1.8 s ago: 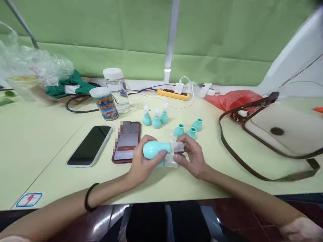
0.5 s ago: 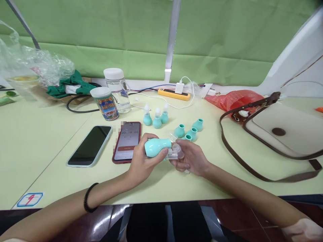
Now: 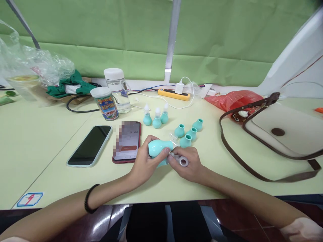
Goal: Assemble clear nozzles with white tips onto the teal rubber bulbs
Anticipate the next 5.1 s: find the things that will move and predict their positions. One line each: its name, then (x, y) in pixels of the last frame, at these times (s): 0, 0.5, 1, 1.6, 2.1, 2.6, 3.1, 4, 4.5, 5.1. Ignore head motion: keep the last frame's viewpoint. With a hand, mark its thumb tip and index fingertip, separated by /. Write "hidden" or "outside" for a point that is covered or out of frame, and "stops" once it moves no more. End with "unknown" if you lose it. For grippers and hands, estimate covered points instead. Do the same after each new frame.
teal rubber bulb: (160, 148) (163, 147) (156, 125) (157, 115) (173, 118) (182, 121) (187, 120) (181, 120) (187, 117) (187, 118)
teal rubber bulb: (161, 162) (161, 171) (152, 142) (161, 126) (173, 128) (181, 130) (185, 128) (175, 124) (173, 122) (171, 119)
clear nozzle with white tip: (183, 161) (182, 159) (185, 164) (182, 142) (182, 147) (181, 150) (180, 152) (179, 154) stops
clear nozzle with white tip: (173, 157) (173, 163) (181, 154) (188, 146) (190, 151) (189, 154) (188, 154) stops
left hand: (169, 149)/(161, 148) (168, 144)/(165, 149) (153, 124)/(155, 130) (162, 113)/(156, 111) (175, 125)/(177, 114) (176, 122)/(183, 117) (184, 122)/(187, 118) (187, 123)/(185, 119) (189, 119)/(185, 115) (173, 122)/(174, 116)
right hand: (168, 158)/(177, 164) (168, 160)/(180, 173) (180, 154)/(189, 165) (180, 134)/(179, 142) (182, 141)/(178, 145) (181, 144)/(178, 149) (178, 146)/(176, 150) (177, 149)/(175, 151) stops

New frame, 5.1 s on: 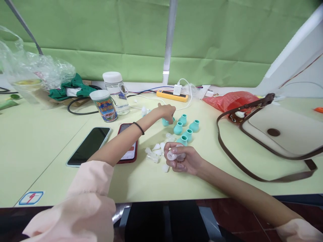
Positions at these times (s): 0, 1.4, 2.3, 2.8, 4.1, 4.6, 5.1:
clear nozzle with white tip: (172, 155) (177, 155) (177, 152) (178, 144) (166, 150) stops
clear nozzle with white tip: (181, 157) (166, 156) (167, 159) (168, 145) (167, 159) hidden hidden
left hand: (170, 123)/(172, 118) (161, 159)/(164, 156) (164, 159)/(163, 162) (156, 148)/(157, 149) (162, 158)/(164, 151) (160, 155)/(161, 148) (163, 158)/(165, 155)
right hand: (170, 151)/(169, 153) (163, 166)/(164, 161) (168, 167)/(167, 162) (167, 151)/(166, 149) (165, 153)/(161, 143) (166, 151)/(159, 141) (165, 152)/(157, 142)

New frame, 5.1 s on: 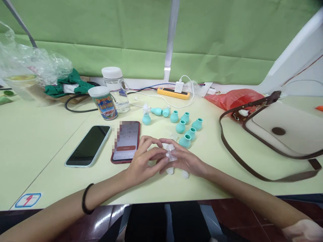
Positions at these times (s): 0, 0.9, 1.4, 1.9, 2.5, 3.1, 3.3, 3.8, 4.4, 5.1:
teal rubber bulb: (157, 112) (157, 112) (157, 112) (157, 112) (157, 112) (157, 112) (154, 111) (170, 82) (178, 160) (185, 150)
teal rubber bulb: (166, 112) (166, 112) (166, 112) (166, 112) (166, 112) (173, 102) (175, 99) (180, 92) (203, 167) (202, 163)
clear nozzle with white tip: (170, 150) (167, 148) (166, 149) (178, 136) (165, 146) hidden hidden hidden hidden hidden
clear nozzle with white tip: (150, 110) (150, 110) (150, 110) (150, 110) (150, 110) (150, 110) (147, 108) (157, 69) (154, 156) (162, 142)
left hand: (166, 158)/(169, 154) (161, 154)/(166, 150) (160, 155)/(161, 157) (159, 153)/(160, 156) (156, 149)/(160, 148) (159, 154)/(161, 149) (159, 154)/(161, 149) (160, 153)/(161, 147) (158, 143)/(153, 165) (153, 142)/(155, 139)
right hand: (169, 151)/(160, 141) (169, 148)/(170, 143) (168, 152)/(172, 148) (178, 136)/(184, 136) (170, 146)/(167, 147) (160, 115)/(158, 105) (157, 114)/(158, 111) (171, 93)/(176, 81) (187, 159)/(179, 163) (195, 148)/(181, 150)

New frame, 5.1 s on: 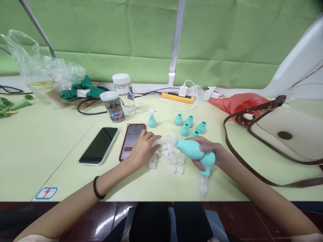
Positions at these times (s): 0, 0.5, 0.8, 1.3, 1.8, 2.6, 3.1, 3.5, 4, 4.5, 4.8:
teal rubber bulb: (191, 149) (185, 158) (183, 160) (179, 166) (182, 165) (177, 182) (186, 148) (178, 144) stops
teal rubber bulb: (207, 162) (204, 169) (201, 172) (196, 182) (199, 175) (195, 195) (204, 169) (196, 157) (194, 157) (192, 168) (192, 171)
clear nozzle with white tip: (171, 141) (166, 151) (165, 154) (164, 157) (164, 160) (161, 171) (163, 146) (166, 145) (171, 150) (177, 156) (178, 155)
clear nozzle with white tip: (203, 186) (200, 187) (197, 192) (194, 206) (198, 195) (203, 220) (206, 200) (195, 187) (185, 179) (190, 190) (193, 201)
left hand: (159, 144)/(161, 140) (155, 140)/(165, 141) (174, 163)/(167, 162) (166, 147)/(159, 165) (172, 163)/(160, 169) (170, 171)/(158, 178) (160, 141)/(160, 156) (170, 151)/(169, 152) (171, 156)/(173, 150) (173, 166)/(175, 160) (170, 160)/(177, 154)
right hand: (199, 149)/(186, 151) (191, 164)/(180, 160) (187, 165)/(175, 163) (179, 171)/(179, 175) (188, 176)/(178, 170) (173, 185)/(171, 188) (188, 145)/(175, 156) (183, 142)/(185, 153) (185, 140)/(178, 134) (177, 152)/(178, 166) (176, 153)/(177, 168)

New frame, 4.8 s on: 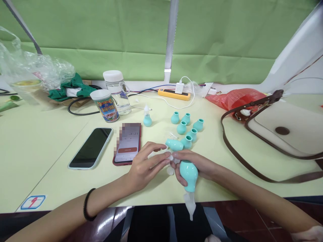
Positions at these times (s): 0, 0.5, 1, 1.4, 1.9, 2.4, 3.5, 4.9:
teal rubber bulb: (189, 174) (185, 173) (185, 174) (186, 172) (185, 171) (187, 167) (190, 161) (182, 161)
clear nozzle with white tip: (190, 204) (184, 200) (183, 199) (183, 203) (184, 202) (186, 198) (168, 167) (166, 157)
left hand: (166, 162)/(173, 155) (164, 160)/(170, 159) (162, 158)/(166, 158) (161, 157)/(165, 157) (165, 159)/(171, 153) (161, 150)/(162, 149) (164, 160)/(170, 151) (160, 157)/(168, 146)
right hand: (172, 154)/(173, 169) (170, 156)/(169, 166) (170, 157)/(172, 169) (172, 153)/(172, 168) (172, 153)/(172, 168) (174, 148)/(173, 163) (188, 160)/(188, 157) (173, 163)/(170, 156)

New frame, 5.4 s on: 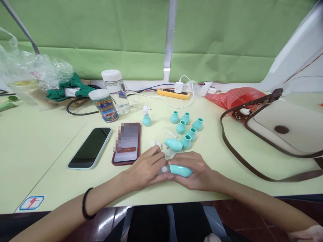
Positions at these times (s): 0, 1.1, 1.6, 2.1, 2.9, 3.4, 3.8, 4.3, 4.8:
teal rubber bulb: (174, 145) (174, 145) (174, 145) (173, 143) (156, 131) stops
teal rubber bulb: (180, 171) (215, 128) (202, 137) (204, 135) stops
clear nozzle with white tip: (165, 169) (168, 160) (162, 149) (159, 150) (159, 148) (167, 153) (170, 153) (172, 157) (170, 157)
left hand: (172, 176)/(165, 172) (168, 168)/(172, 158) (162, 154)/(164, 147) (160, 153)/(161, 147) (162, 153)/(161, 145) (165, 162)/(169, 148) (162, 158)/(166, 158) (163, 161)/(167, 163) (163, 159)/(165, 163)
right hand: (170, 177)/(165, 167) (204, 128)/(204, 123) (204, 137)/(202, 131) (169, 147)/(168, 139) (161, 126)/(157, 119) (170, 158)/(166, 152) (170, 157)/(166, 152) (173, 162)/(170, 157) (172, 160)/(169, 156)

